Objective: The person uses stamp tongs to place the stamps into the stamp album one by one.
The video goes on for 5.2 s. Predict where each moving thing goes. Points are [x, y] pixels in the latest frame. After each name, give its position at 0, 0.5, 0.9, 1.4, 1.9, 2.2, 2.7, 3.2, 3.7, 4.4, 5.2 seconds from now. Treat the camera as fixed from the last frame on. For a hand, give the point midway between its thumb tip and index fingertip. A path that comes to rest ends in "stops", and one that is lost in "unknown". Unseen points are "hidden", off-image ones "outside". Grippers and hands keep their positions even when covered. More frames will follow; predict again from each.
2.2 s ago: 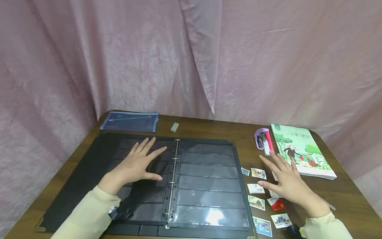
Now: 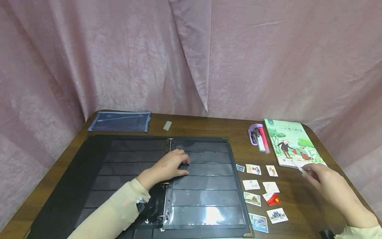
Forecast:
metal stamp tongs: [301, 169] [267, 168] [261, 170] [257, 172] [256, 170] [257, 167] [250, 162] [232, 159] [216, 159] [206, 163] [217, 157]
small blue stamp: [240, 168] [240, 168] [240, 168] [240, 168] [240, 169] [242, 165] [235, 160] [218, 158] [202, 158] [193, 166] [193, 168]
right hand: [300, 173] [269, 170] [260, 171] [256, 174] [255, 173] [258, 169] [251, 163] [234, 161] [217, 160] [208, 163] [220, 157]

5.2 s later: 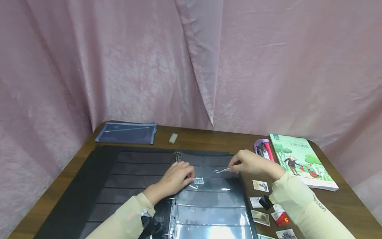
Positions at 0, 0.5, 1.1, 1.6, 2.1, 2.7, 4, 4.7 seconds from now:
metal stamp tongs: [226, 170] [243, 169] [271, 177] [282, 188] [279, 188] [282, 182] [253, 167] [234, 170]
cream stamp with colorful figures: [260, 186] [260, 186] [260, 186] [260, 186] [260, 186] [262, 180] [234, 168] [217, 174]
right hand: [227, 170] [247, 170] [273, 177] [282, 187] [278, 188] [282, 182] [254, 167] [235, 170]

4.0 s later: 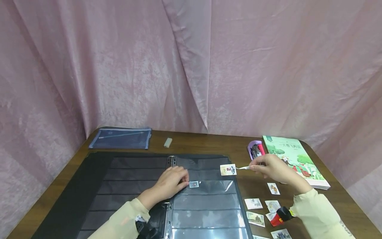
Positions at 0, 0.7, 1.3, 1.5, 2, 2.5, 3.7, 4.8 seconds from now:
metal stamp tongs: [247, 168] [228, 172] [222, 176] [222, 178] [222, 175] [220, 179] [246, 169] [281, 183]
cream stamp with colorful figures: [228, 170] [211, 176] [207, 181] [207, 183] stops
right hand: [247, 168] [230, 172] [224, 176] [223, 178] [224, 174] [222, 177] [248, 168] [282, 184]

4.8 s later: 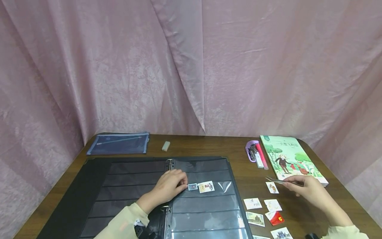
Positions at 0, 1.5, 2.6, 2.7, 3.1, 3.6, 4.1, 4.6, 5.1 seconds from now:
metal stamp tongs: [279, 182] [286, 189] [283, 173] [280, 171] [265, 168] [245, 166] [234, 170] [233, 177] [234, 181]
white stamp with orange figure: [272, 187] [271, 189] [267, 175] [264, 173] [249, 170] [231, 168] [221, 172] [219, 178] [221, 183]
right hand: [280, 183] [285, 190] [284, 174] [281, 172] [265, 168] [246, 166] [236, 171] [234, 178] [235, 182]

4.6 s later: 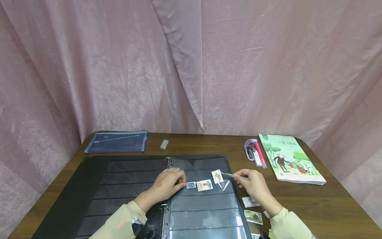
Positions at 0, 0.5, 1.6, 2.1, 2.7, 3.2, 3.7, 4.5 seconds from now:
metal stamp tongs: [231, 175] [233, 180] [226, 178] [225, 177] [234, 180] [248, 186] [260, 196] [271, 198]
white stamp with orange figure: [217, 177] [219, 181] [218, 185] stops
left hand: [184, 184] [184, 184] [184, 184] [184, 184] [183, 184] [184, 189] [189, 201] [185, 203]
right hand: [232, 177] [233, 180] [226, 177] [226, 175] [236, 179] [250, 185] [262, 195] [272, 198]

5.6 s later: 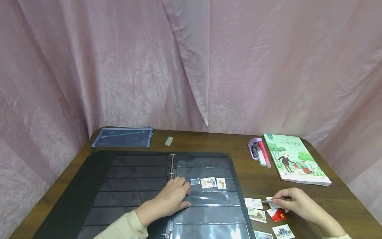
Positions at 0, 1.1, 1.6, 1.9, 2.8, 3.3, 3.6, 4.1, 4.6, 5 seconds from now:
metal stamp tongs: [270, 201] [273, 192] [261, 183] [248, 180] [219, 180] [213, 183] [213, 185] [215, 186] [212, 190] [211, 190]
white stamp with faint drawing: [254, 203] [256, 195] [246, 187] [233, 184] [205, 184] [199, 188] [198, 190] [201, 192] [199, 199] [198, 200]
right hand: [271, 201] [273, 192] [262, 183] [249, 179] [219, 179] [214, 181] [214, 183] [215, 183] [212, 186] [212, 186]

